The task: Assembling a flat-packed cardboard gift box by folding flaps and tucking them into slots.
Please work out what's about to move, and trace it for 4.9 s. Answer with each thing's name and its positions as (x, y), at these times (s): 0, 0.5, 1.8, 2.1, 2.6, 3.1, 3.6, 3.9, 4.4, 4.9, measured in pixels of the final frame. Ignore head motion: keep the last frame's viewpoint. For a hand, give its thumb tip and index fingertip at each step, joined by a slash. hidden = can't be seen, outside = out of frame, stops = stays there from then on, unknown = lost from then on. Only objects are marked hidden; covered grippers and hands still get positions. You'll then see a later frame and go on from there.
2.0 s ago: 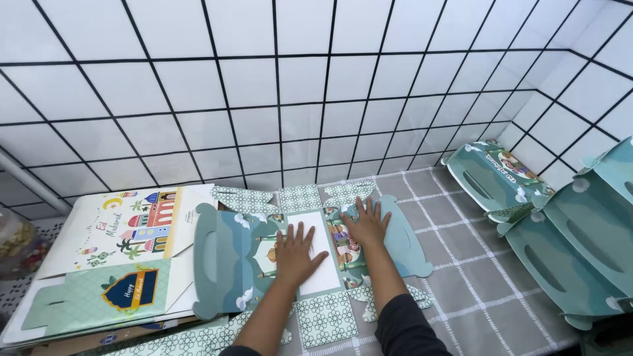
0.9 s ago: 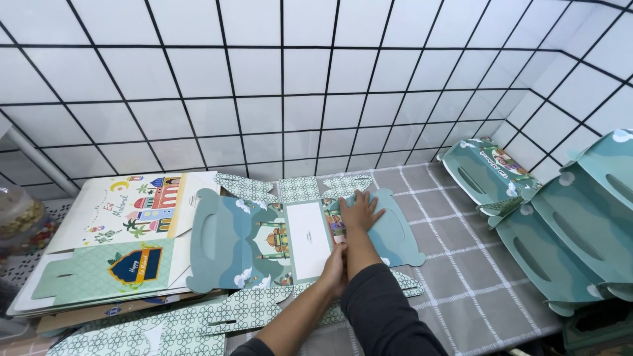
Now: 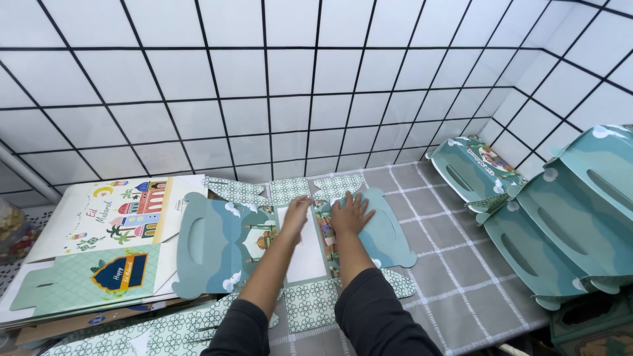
left hand: (314, 198)/(307, 197) (261, 247)/(248, 228) (262, 245)/(249, 229) (262, 245)/(249, 229) (260, 246)/(248, 227) (214, 229)/(188, 212) (192, 233)/(173, 220) (190, 234)/(175, 223) (189, 234)/(174, 221) (181, 232)/(178, 224)
right hand: (337, 201)/(348, 193) (335, 205)/(347, 193) (334, 206)/(348, 192) (335, 206)/(348, 194) (368, 202)/(385, 192) (370, 202)/(384, 194) (380, 199)/(383, 193) (383, 197)/(386, 191) (387, 193)/(387, 192) (391, 193)/(391, 191)

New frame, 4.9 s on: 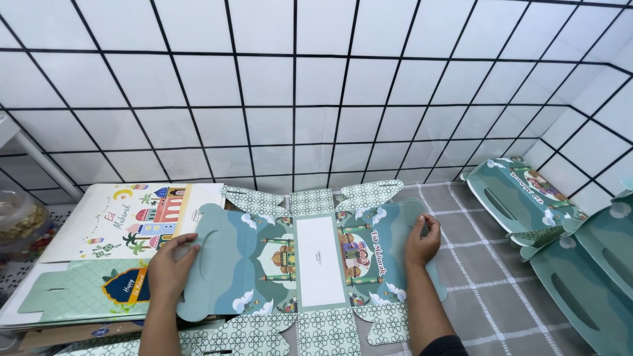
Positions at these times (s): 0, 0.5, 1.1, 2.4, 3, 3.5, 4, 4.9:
flat teal cardboard gift box with white inside: (319, 260) (319, 262) (320, 258) (320, 260) (324, 252) (323, 248) (320, 248) (337, 168)
left hand: (196, 246)/(193, 237) (202, 246)/(191, 239) (198, 244)/(194, 243) (196, 244)/(193, 246) (192, 248)/(189, 249) (198, 253)/(182, 234) (186, 252)/(183, 241) (186, 165)/(184, 152)
right hand: (424, 218)/(424, 215) (410, 221)/(414, 215) (418, 217)/(420, 218) (421, 219)/(424, 219) (439, 215)/(441, 217) (453, 211)/(454, 210) (445, 210)/(445, 210) (486, 163)/(484, 161)

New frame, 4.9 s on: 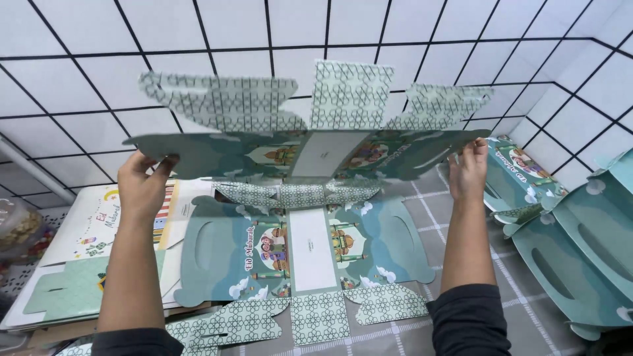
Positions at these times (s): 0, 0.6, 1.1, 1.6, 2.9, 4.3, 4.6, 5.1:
flat teal cardboard gift box with white inside: (324, 153) (302, 253) (301, 253) (303, 246) (303, 241) stops
left hand: (176, 158)/(172, 146) (158, 236)/(181, 237) (256, 209)/(245, 194) (337, 260)/(339, 219) (332, 294)/(340, 283) (296, 248)/(282, 228) stops
right hand: (472, 141)/(470, 139) (402, 203)/(401, 204) (316, 210)/(326, 196) (306, 200)/(316, 189) (317, 195)/(322, 185) (313, 197)/(320, 185) (313, 197)/(316, 188) (313, 198)/(313, 192)

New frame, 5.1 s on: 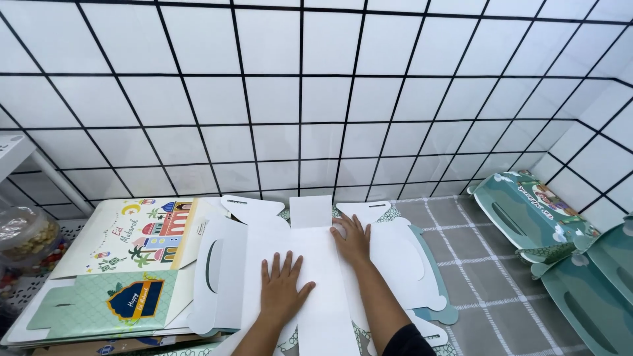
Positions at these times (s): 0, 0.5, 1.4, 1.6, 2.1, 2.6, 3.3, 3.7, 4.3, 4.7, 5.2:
right hand: (332, 228)/(331, 222) (330, 224)/(331, 217) (344, 219)/(337, 216) (340, 223)/(340, 217) (330, 226)/(339, 215) (324, 229)/(339, 215) (325, 222)/(341, 199) (337, 221)/(342, 205) (325, 227)/(338, 210) (329, 223)/(338, 212) (323, 226)/(343, 208)

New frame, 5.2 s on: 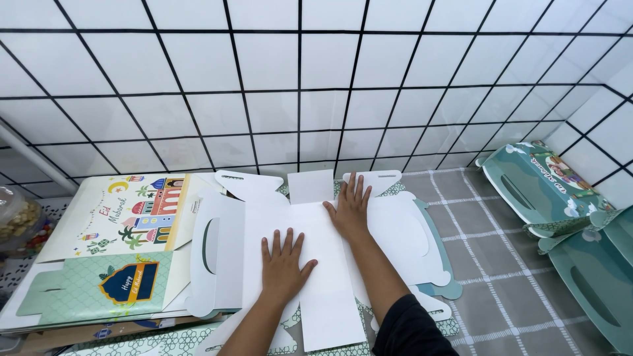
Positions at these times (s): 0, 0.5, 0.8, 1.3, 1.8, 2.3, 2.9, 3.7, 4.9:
left hand: (315, 260)/(301, 234) (315, 260)/(301, 233) (315, 259)/(300, 233) (314, 260)/(300, 234) (315, 260)/(300, 234) (315, 259)/(300, 234) (315, 260)/(301, 233) (316, 260)/(302, 234) (326, 268)/(303, 233)
right hand: (324, 200)/(345, 181) (331, 195)/(343, 181) (341, 190)/(340, 183) (341, 188)/(347, 188) (343, 189)/(346, 190) (344, 190)/(347, 179) (298, 220)/(292, 208) (289, 207)/(287, 202) (303, 219)/(304, 205)

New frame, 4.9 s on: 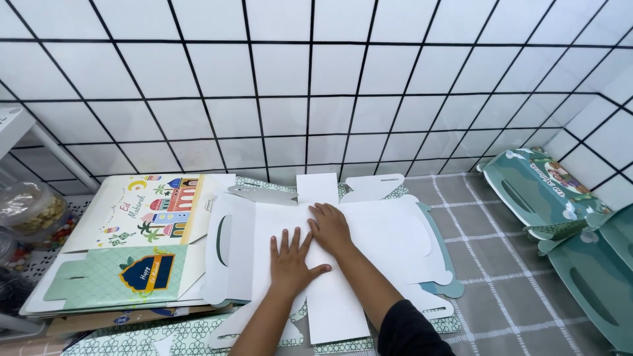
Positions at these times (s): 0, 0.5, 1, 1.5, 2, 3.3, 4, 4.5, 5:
flat teal cardboard gift box with white inside: (324, 245) (330, 235) (328, 232) (329, 232) (331, 234) (330, 228) (331, 224) stops
left hand: (331, 266)/(310, 233) (339, 251)/(318, 225) (326, 242)/(307, 215) (234, 213)/(216, 201) (239, 223)/(226, 215) (239, 225)/(231, 202) (325, 267)/(314, 238) (328, 262)/(313, 240) (327, 261)/(312, 235)
right hand: (310, 220)/(311, 207) (336, 243)/(337, 228) (335, 244)/(335, 228) (337, 245)/(337, 229) (338, 245)/(338, 230) (335, 238)/(337, 223) (333, 234)/(336, 219) (330, 242)/(330, 229) (337, 313)/(327, 251)

